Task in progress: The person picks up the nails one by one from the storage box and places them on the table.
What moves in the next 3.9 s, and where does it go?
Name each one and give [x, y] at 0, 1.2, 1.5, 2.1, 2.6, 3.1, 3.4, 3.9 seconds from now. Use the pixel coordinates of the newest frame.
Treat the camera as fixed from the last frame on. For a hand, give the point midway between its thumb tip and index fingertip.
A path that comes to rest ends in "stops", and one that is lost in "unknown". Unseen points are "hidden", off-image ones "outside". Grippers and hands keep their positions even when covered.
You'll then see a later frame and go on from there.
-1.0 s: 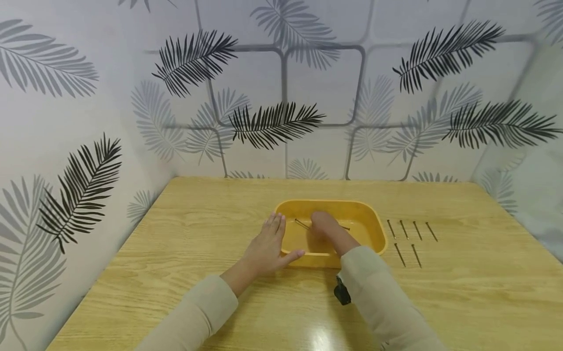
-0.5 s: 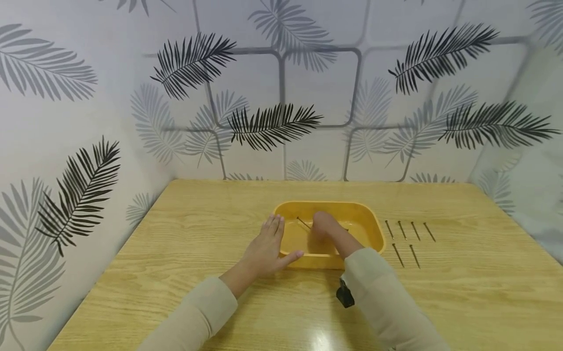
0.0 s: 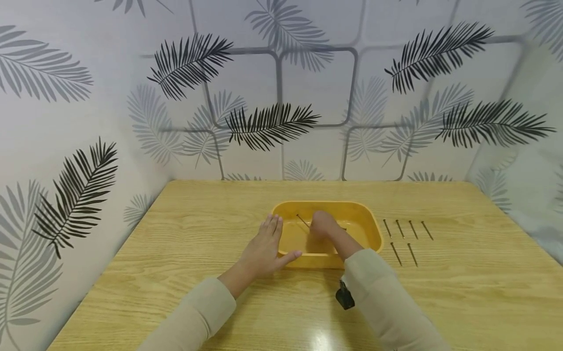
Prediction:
dark metal nail: [304, 221] [314, 218] [318, 215] [327, 212] [335, 209] [344, 207] [351, 202] [359, 203]
right hand: [315, 224] [324, 222] [326, 220] [335, 220] [341, 218] [348, 215] [354, 212] [362, 211]

